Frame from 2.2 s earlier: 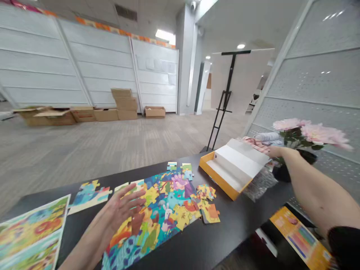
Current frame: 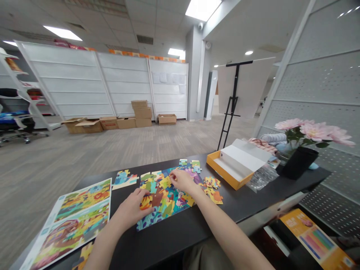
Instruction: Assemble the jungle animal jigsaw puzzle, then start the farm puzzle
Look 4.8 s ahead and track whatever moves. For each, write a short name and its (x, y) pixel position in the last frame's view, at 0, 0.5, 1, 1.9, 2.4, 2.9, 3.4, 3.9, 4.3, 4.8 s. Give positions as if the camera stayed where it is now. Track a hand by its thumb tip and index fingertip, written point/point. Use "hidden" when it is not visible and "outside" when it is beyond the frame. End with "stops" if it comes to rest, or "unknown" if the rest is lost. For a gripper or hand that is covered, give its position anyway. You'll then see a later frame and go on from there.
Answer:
right hand: (172, 177)/(171, 178) (167, 183)/(167, 180) (164, 187)/(167, 182) (164, 181)/(167, 178) (171, 187)/(173, 183) (204, 152)/(203, 149) (179, 168)/(178, 169) (170, 183)/(170, 186) (166, 191)/(167, 188) (172, 190)/(172, 189)

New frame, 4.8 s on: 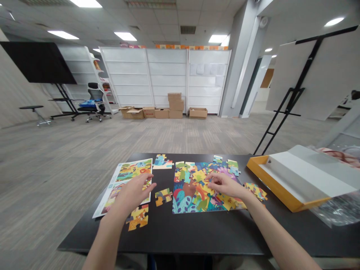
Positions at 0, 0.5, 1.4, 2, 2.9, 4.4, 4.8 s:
yellow and gray puzzle piece: (164, 197) (163, 197) (184, 177) (190, 189) hidden hidden hidden
green and teal puzzle section: hidden (202, 202) (202, 202) (206, 209) (208, 213) stops
left hand: (154, 183)/(153, 178) (162, 200)/(164, 191) (184, 185)/(182, 178) (181, 181)/(180, 173) (182, 170)/(184, 164) (180, 171)/(179, 168) (178, 170)/(174, 172)
right hand: (207, 186)/(206, 184) (209, 188)/(210, 186) (188, 181)/(186, 175) (193, 190)/(196, 186) (190, 170)/(190, 164) (191, 172)/(189, 167) (189, 172)/(189, 167)

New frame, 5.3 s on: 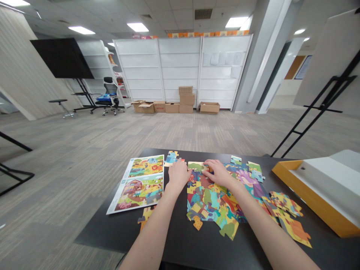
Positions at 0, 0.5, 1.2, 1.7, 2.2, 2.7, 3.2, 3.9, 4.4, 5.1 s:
light blue and cream edge puzzle piece: (236, 160) (236, 160) (236, 160) (228, 164) (227, 169) stops
left hand: (191, 169)/(187, 171) (191, 169)/(186, 170) (197, 185)/(196, 180) (198, 185)/(198, 183) (201, 188)/(200, 183) (200, 189)/(199, 185) (200, 189)/(199, 187) (198, 187)/(196, 186) (178, 176)/(176, 168) (158, 191)/(155, 183)
right hand: (204, 171)/(202, 166) (203, 171)/(202, 166) (249, 158)/(244, 156) (230, 169)/(229, 169) (235, 170)/(232, 171) (228, 171)/(228, 171) (261, 169)/(260, 169) (252, 178)/(255, 172) (252, 172)/(251, 169) (236, 170)/(234, 172)

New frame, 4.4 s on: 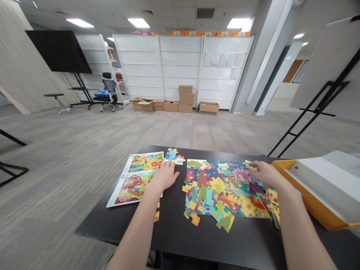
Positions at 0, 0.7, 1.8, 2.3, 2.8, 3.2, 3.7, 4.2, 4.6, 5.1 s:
tree trunk puzzle piece: hidden hidden hidden hidden hidden hidden (234, 181) (204, 174) (197, 171) (205, 181)
blue, yellow and gray puzzle piece: hidden hidden (179, 182) (175, 179) (171, 177) stops
left hand: (177, 173)/(176, 165) (157, 187)/(154, 179) (178, 188)/(182, 170) (173, 183)/(176, 171) (190, 197)/(195, 184) (193, 198)/(196, 186) (195, 198)/(196, 189) (201, 182)/(205, 173) (196, 173)/(192, 172) (200, 182)/(199, 180)
right hand: (249, 171)/(248, 168) (233, 168)/(232, 170) (201, 186)/(200, 181) (198, 197)/(195, 194) (238, 186)/(231, 175) (239, 190)/(232, 176) (237, 183)/(234, 173) (208, 179)/(208, 175) (203, 178)/(204, 171) (203, 172)/(203, 172)

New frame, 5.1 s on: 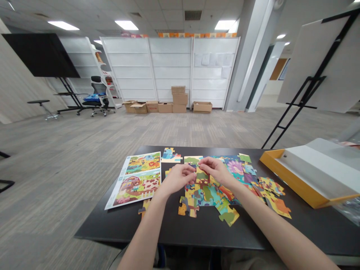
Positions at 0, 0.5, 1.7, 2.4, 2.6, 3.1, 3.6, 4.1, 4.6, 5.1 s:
green treetop puzzle piece: (245, 157) (245, 157) (245, 157) (245, 157) (245, 157) (245, 157) (244, 157) (241, 163) (240, 163) (239, 152)
tree trunk puzzle piece: (202, 175) (198, 171) (201, 170) (199, 172) (198, 173) (196, 173) (195, 172) (196, 173) (202, 175) (214, 174)
left hand: (197, 176)/(197, 174) (192, 170)/(193, 172) (191, 177)/(190, 173) (197, 180)/(191, 176) (199, 181)/(191, 177) (194, 180)/(188, 175) (193, 180)/(188, 177) (193, 182)/(188, 177) (196, 177)/(194, 177) (209, 173)/(206, 173)
right hand: (200, 165)/(199, 166) (202, 177)/(196, 161) (205, 179)/(201, 164) (204, 181)/(201, 170) (203, 183)/(202, 171) (211, 173)/(208, 167) (242, 158)/(244, 155) (238, 167)/(239, 162) (238, 168)/(236, 158) (238, 152)/(237, 154)

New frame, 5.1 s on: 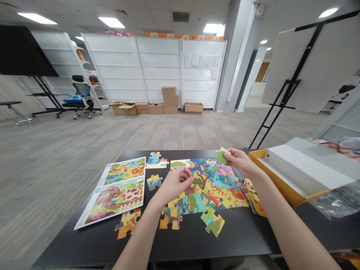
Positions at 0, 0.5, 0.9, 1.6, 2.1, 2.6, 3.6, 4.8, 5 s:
green treetop puzzle piece: (222, 156) (207, 164) (205, 166) (206, 164) (203, 165) (200, 161) (201, 161) (197, 159) (203, 156)
tree trunk puzzle piece: (198, 179) (202, 179) (201, 179) (202, 178) (201, 180) (196, 177) (197, 176) (196, 174) (205, 171)
left hand: (193, 178)/(191, 179) (197, 177)/(194, 177) (197, 177)/(194, 177) (196, 177)/(194, 177) (199, 175)/(197, 175) (195, 168)/(194, 173) (197, 170)/(195, 173) stops
right hand: (222, 155)/(222, 156) (206, 160)/(208, 162) (204, 162)/(205, 163) (205, 160)/(207, 161) (202, 162)/(204, 163) (199, 167)/(201, 163) (201, 166)/(201, 165) (199, 166)/(204, 173) (208, 161)/(211, 167)

